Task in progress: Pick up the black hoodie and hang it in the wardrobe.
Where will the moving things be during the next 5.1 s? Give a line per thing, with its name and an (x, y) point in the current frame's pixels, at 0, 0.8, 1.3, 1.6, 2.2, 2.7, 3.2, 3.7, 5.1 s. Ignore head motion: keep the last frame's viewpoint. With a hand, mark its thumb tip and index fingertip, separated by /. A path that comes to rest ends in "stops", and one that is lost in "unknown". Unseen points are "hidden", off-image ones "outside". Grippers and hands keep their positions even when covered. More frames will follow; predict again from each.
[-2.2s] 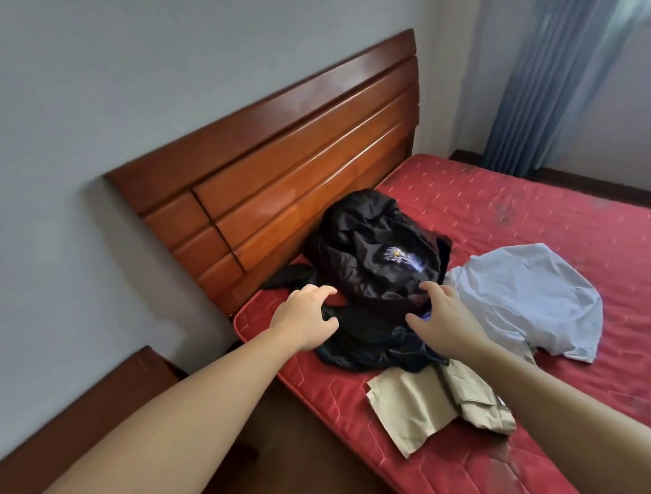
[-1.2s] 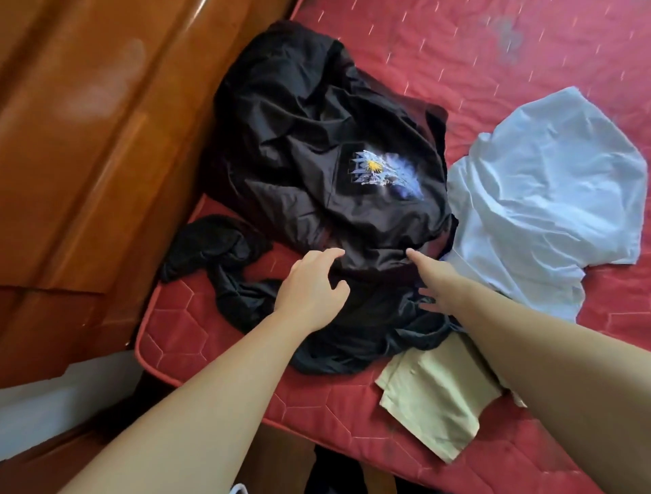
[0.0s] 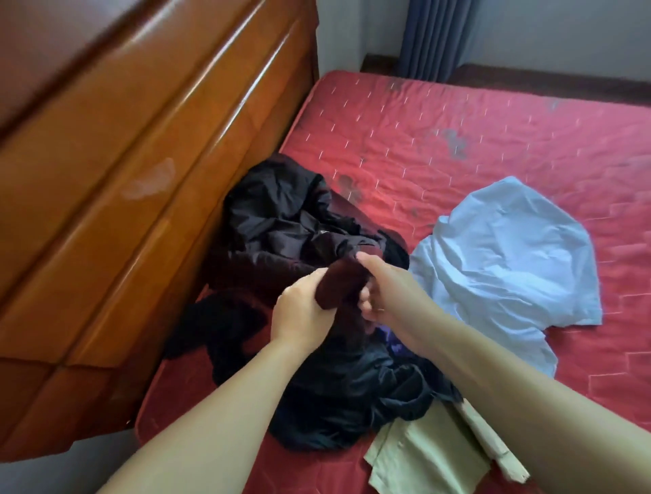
black and maroon hoodie jacket: (305, 234) (414, 181) outside outside hidden hidden hidden hidden hidden

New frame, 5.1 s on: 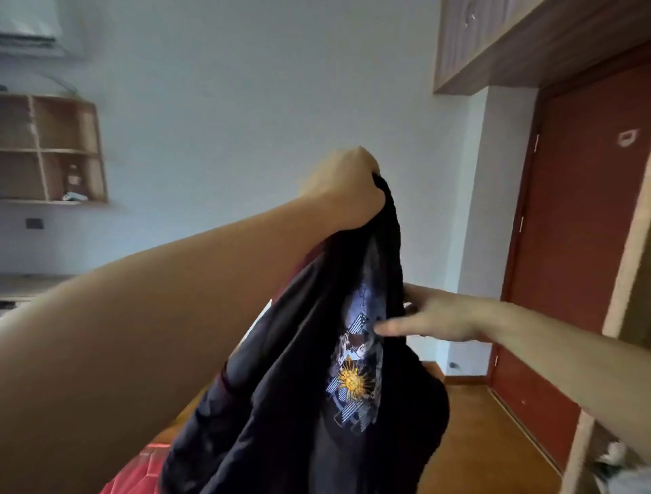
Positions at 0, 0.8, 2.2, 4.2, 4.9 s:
black and maroon hoodie jacket: (325, 377) (497, 283) outside outside outside
left hand: (353, 190)/(371, 192) (424, 208)/(437, 213) outside outside outside
right hand: (375, 343)/(363, 313) (516, 205)/(537, 218) outside outside outside

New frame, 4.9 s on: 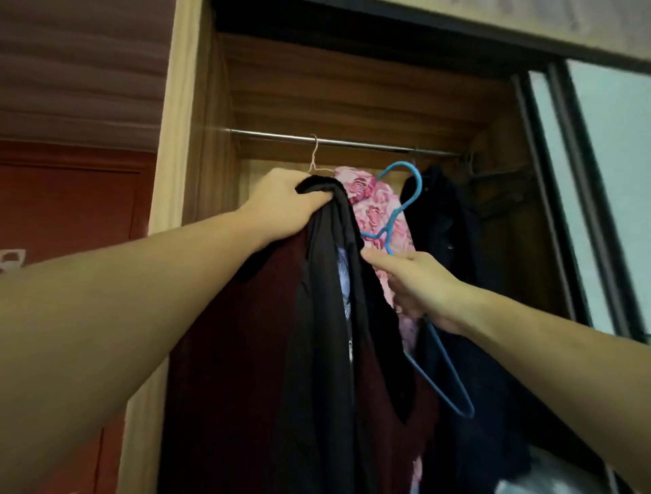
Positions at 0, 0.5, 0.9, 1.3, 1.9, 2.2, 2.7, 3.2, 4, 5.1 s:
black and maroon hoodie jacket: (300, 356) outside hidden hidden hidden hidden hidden hidden hidden hidden
blue wire hanger: (399, 275) outside hidden hidden hidden hidden hidden hidden hidden hidden
left hand: (328, 192)/(328, 196) outside unknown
right hand: (358, 253)/(402, 275) outside unknown

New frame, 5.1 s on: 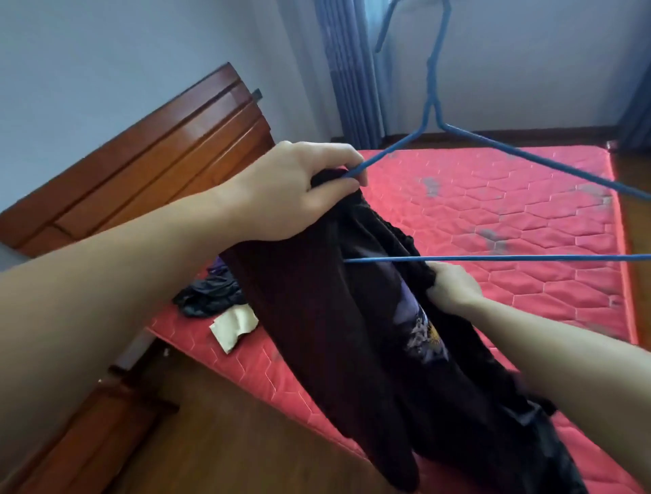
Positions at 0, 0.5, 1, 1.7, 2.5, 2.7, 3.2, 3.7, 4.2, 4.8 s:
black and maroon hoodie jacket: (381, 341) (388, 317) (414, 274) (407, 286) (436, 274) (447, 279) (407, 242) (195, 174) outside hidden
blue wire hanger: (437, 178) (368, 225) (402, 189) (409, 177) (394, 165) (395, 167) (357, 112) outside hidden hidden
left hand: (352, 181)/(365, 183) (315, 222)/(326, 212) (365, 188)/(375, 187) (342, 184)/(348, 148) (344, 182)/(339, 131) (353, 143)/(347, 110) (305, 63)/(314, 50) outside/(8, 4) outside unknown
right hand: (428, 288)/(417, 276) (503, 196)/(503, 197) (426, 176)/(445, 154) (378, 132)/(425, 147) (363, 111)/(390, 133) (342, 102)/(372, 129) (421, 157)/(449, 172) outside unknown

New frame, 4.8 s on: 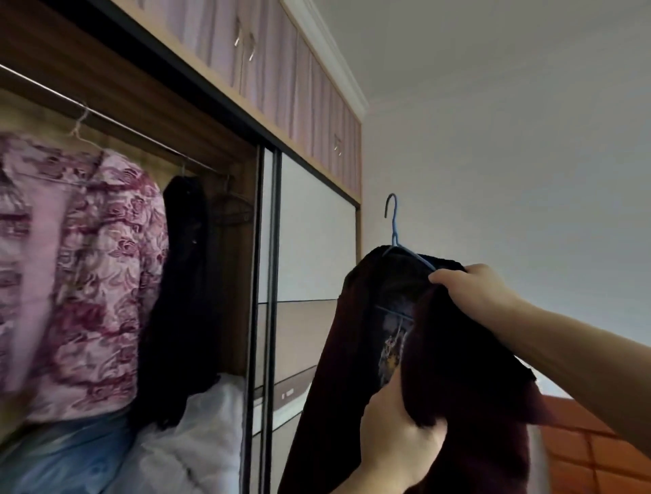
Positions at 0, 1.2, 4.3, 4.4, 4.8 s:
black and maroon hoodie jacket: (422, 372) (220, 288) hidden (54, 201) (70, 205)
blue wire hanger: (399, 270) (177, 212) hidden (27, 115) (36, 116)
left hand: (443, 419)/(423, 336) (210, 300)/(218, 253) unknown
right hand: (430, 278)/(437, 296) (215, 216)/(218, 227) unknown

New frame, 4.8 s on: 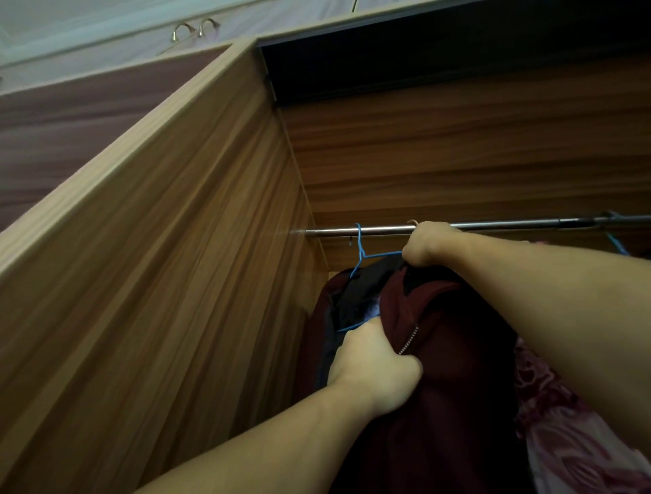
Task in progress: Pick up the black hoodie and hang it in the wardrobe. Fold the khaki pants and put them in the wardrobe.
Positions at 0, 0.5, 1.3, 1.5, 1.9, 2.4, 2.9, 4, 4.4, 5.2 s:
black and maroon hoodie jacket: (427, 382) (436, 392) (418, 448) (421, 458) outside outside outside hidden hidden hidden
left hand: (416, 361)/(407, 342) (430, 347)/(421, 334) (419, 383)/(353, 333) (392, 401)/(348, 355) outside/(322, 437) unknown
right hand: (404, 252)/(415, 252) (428, 250)/(438, 247) (382, 257)/(404, 239) (389, 252)/(381, 240) (382, 270)/(415, 251) outside/(443, 468) outside unknown

